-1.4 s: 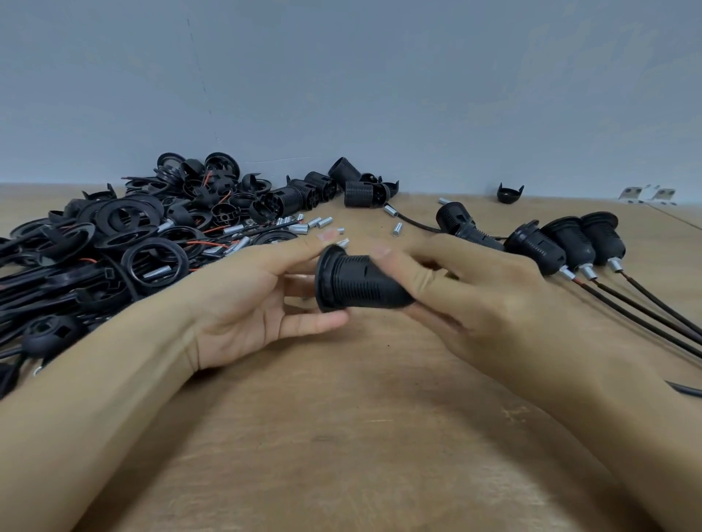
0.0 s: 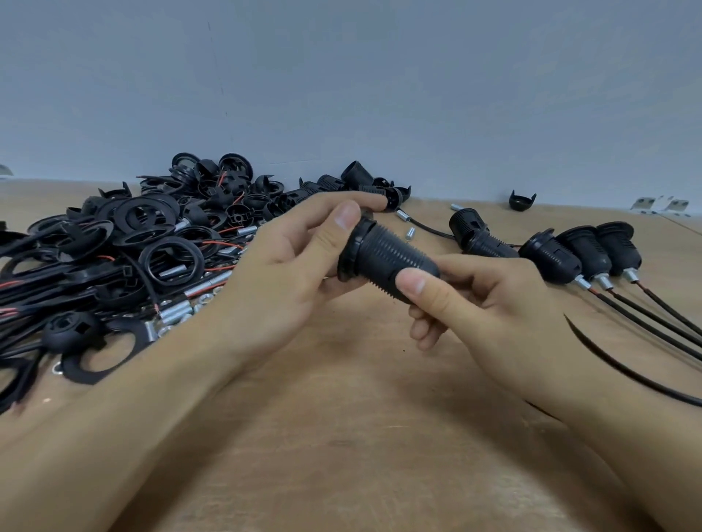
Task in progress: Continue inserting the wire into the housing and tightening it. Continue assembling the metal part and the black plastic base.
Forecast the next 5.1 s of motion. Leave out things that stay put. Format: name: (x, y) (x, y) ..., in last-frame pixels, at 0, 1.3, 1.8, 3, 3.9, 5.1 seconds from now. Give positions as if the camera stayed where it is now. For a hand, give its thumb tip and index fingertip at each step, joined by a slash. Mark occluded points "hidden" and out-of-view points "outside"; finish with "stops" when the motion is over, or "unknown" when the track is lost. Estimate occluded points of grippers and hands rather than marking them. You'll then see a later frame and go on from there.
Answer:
black lamp socket with attached cable: (389, 261) (392, 257) (388, 258) (454, 271) (457, 254) (457, 254)
black plastic shade ring: (353, 248) (368, 245) (369, 247) (430, 262) (441, 246) (441, 246)
left hand: (350, 213)/(380, 212) (320, 197)/(351, 192) (320, 184)/(370, 193) (291, 249)/(304, 241) (257, 268)/(265, 262) (380, 257)/(383, 239)
right hand: (399, 276)/(400, 302) (426, 252)/(396, 284) (422, 252)/(392, 281) (425, 269)/(424, 254) (364, 313)/(336, 289) (413, 253)/(413, 245)

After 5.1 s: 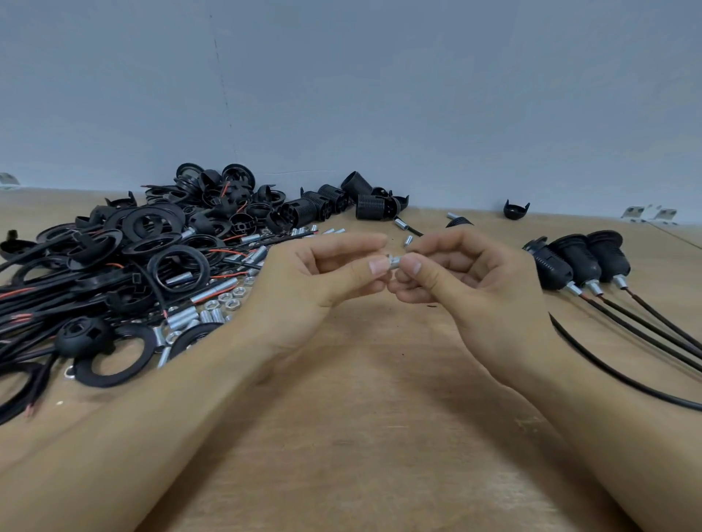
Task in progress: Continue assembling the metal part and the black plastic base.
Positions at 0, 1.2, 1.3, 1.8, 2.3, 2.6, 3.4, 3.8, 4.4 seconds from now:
threaded metal tube: (396, 262) (393, 266) (391, 266) (396, 267) (389, 274) (383, 277) (380, 280) stops
left hand: (380, 265)/(383, 248) (375, 261)/(388, 253) (374, 262)/(387, 256) (376, 266)/(389, 261) (378, 261)/(394, 278) (380, 258)/(392, 286) (383, 260)/(392, 287) (381, 266)/(391, 288) (388, 257)/(386, 291)
right hand: (411, 261)/(411, 254) (400, 275)/(395, 256) (400, 275)/(393, 253) (405, 276)/(399, 262) (404, 276)/(400, 263) (404, 276)/(406, 282) (401, 279)/(407, 291) (397, 281)/(395, 284) (402, 280)/(412, 297)

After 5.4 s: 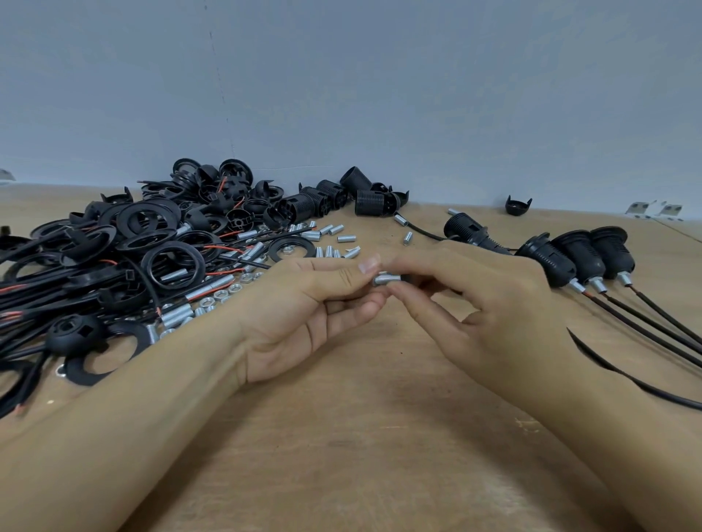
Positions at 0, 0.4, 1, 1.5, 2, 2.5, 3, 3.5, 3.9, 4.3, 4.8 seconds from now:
threaded metal tube: (387, 279) (380, 281) (406, 262) (407, 262) (403, 270) (403, 271) (405, 270) (400, 277) (395, 277) (403, 266) (401, 259)
small metal hex nut: hidden hidden (395, 260) (398, 260) (397, 268) (398, 271) (401, 270) (399, 277) (395, 277) (405, 266) (401, 259)
black pronged socket cap: hidden hidden hidden hidden hidden hidden hidden hidden hidden (304, 159) (368, 266)
left hand: (377, 268)/(392, 278) (373, 269)/(388, 287) (349, 291)/(378, 219) (360, 303)/(387, 221) (353, 275)/(364, 208) (350, 263)/(365, 206) (357, 271)/(379, 219) (234, 242)/(230, 212) (264, 220)/(268, 210) (316, 185)/(309, 186) (362, 265)/(372, 247)
right hand: (397, 278)/(385, 257) (395, 283)/(395, 279) (417, 246)/(403, 274) (418, 243)/(403, 277) (411, 248)/(404, 284) (411, 248)/(404, 287) (414, 247)/(407, 284) (406, 262)/(403, 291) (403, 262)/(403, 288) (414, 257)/(410, 269) (409, 266)/(409, 254)

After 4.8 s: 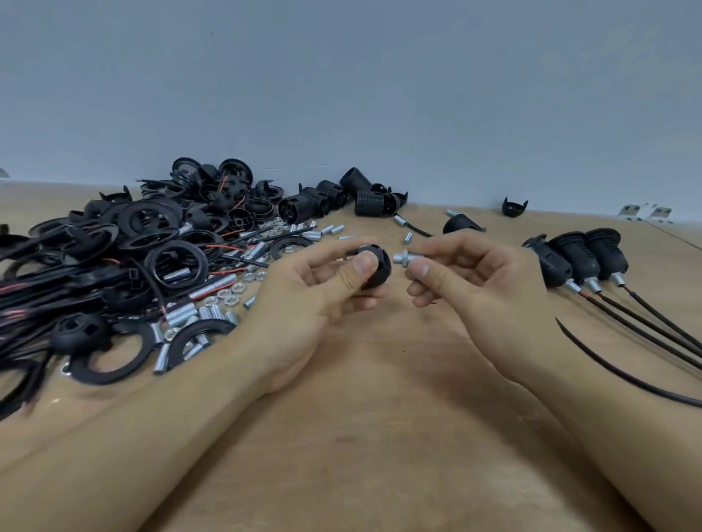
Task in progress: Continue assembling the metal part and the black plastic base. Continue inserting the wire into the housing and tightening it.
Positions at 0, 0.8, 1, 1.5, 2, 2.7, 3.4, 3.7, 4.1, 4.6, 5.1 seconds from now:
threaded metal tube: (405, 259) (400, 281) (399, 284) (398, 288) (402, 282) (419, 293) (406, 287) (424, 270) (417, 274) (427, 270) (426, 270)
small metal hex nut: (405, 259) (395, 281) (393, 283) (393, 288) (399, 282) (408, 292) (402, 286) (419, 267) (413, 273) (422, 269) (421, 269)
black pronged socket cap: (373, 265) (373, 285) (373, 286) (370, 292) (379, 282) (390, 291) (382, 287) (402, 262) (396, 270) (407, 267) (404, 268)
left hand: (368, 265)/(376, 247) (371, 263)/(388, 279) (372, 265)/(389, 286) (382, 259)/(391, 294) (377, 284)/(389, 263) (386, 288)/(400, 269) (406, 313)/(409, 257) (281, 237)/(279, 223) (237, 236)/(237, 238) (239, 232)/(238, 231) (253, 198)/(253, 201)
right hand: (413, 266)/(412, 254) (403, 286)/(398, 275) (401, 289)/(397, 277) (400, 287)/(396, 285) (406, 265)/(408, 304) (435, 239)/(431, 321) (404, 265)/(439, 315) (420, 253)/(431, 304) (413, 255)/(423, 307) (423, 251)/(434, 301) (422, 248)/(433, 302)

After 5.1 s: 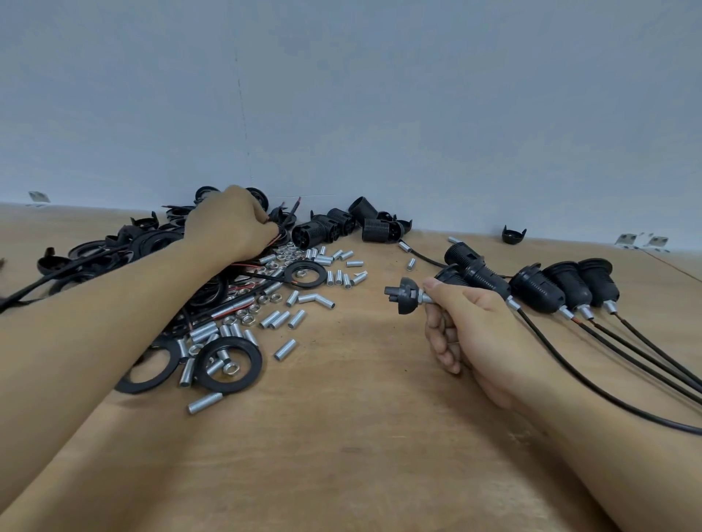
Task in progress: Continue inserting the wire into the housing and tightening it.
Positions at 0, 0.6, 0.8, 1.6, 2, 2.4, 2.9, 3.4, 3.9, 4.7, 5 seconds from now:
threaded metal tube: (426, 297) (460, 265) (487, 257) (481, 278) (473, 281) (436, 280) (482, 257) (447, 309) (452, 330) (458, 358) (462, 354)
small metal hex nut: (421, 296) (458, 263) (484, 255) hidden hidden (433, 277) (479, 256) (441, 307) hidden hidden hidden
black pronged socket cap: (406, 295) (448, 256) (473, 246) (463, 261) (454, 267) (417, 273) (462, 252) (423, 301) (433, 344) (441, 342) (439, 343)
black cable with red and black leads: (282, 223) (401, 175) (388, 259) (349, 237) (345, 246) (384, 273) (395, 253) (470, 316) (437, 329) (432, 294) (415, 287)
black cylindrical socket housing: (309, 234) (309, 234) (309, 234) (309, 234) (309, 234) (309, 234) (309, 234) (309, 234) (309, 234) (309, 234) (325, 222)
left hand: (270, 226)/(270, 229) (380, 184)/(396, 166) (385, 264)/(396, 269) (376, 234)/(387, 208) (376, 247)/(387, 231) (365, 275)/(382, 251) (344, 245)/(336, 261) (406, 293)/(408, 293) (407, 319)/(398, 333) (399, 297)/(408, 306) (352, 235)/(350, 236)
right hand: (422, 277)/(431, 326) (466, 251)/(456, 290) (495, 246)/(480, 282) (479, 270)/(478, 298) (473, 271)/(474, 302) (434, 280)/(431, 282) (484, 256)/(477, 265) (413, 321)/(400, 267) (391, 327)/(391, 320) (430, 283)/(427, 296) (414, 282)/(413, 297)

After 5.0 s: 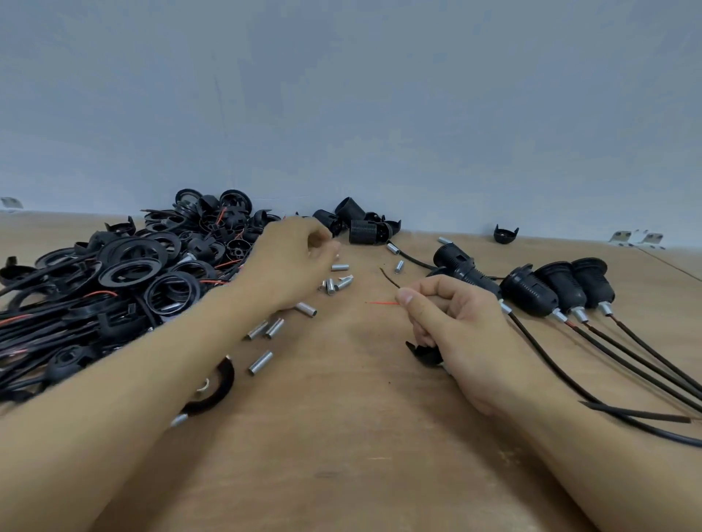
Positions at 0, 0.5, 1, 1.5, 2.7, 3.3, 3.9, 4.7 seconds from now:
black pronged socket cap: (426, 353) (436, 340) (434, 344) hidden hidden hidden hidden hidden
black cable with red and black leads: (399, 294) (412, 279) (429, 283) (421, 311) (419, 320) (415, 319) (365, 319) (375, 321)
black cylindrical socket housing: (309, 223) (332, 204) (344, 312) (332, 325) (346, 335) (339, 336) (337, 332) (346, 337)
left hand: (335, 239)/(333, 240) (343, 220)/(336, 170) (383, 319)/(362, 284) (349, 276)/(365, 307) (357, 281)/(370, 306) (356, 284)/(367, 327) (355, 287)/(358, 323) (359, 290)/(358, 327)
right hand: (399, 288)/(398, 305) (405, 285)/(402, 292) (412, 284)/(401, 290) (379, 308)/(377, 311) (372, 320)/(371, 324) (377, 309)/(370, 322) (376, 316)/(373, 319) (392, 320)/(389, 334)

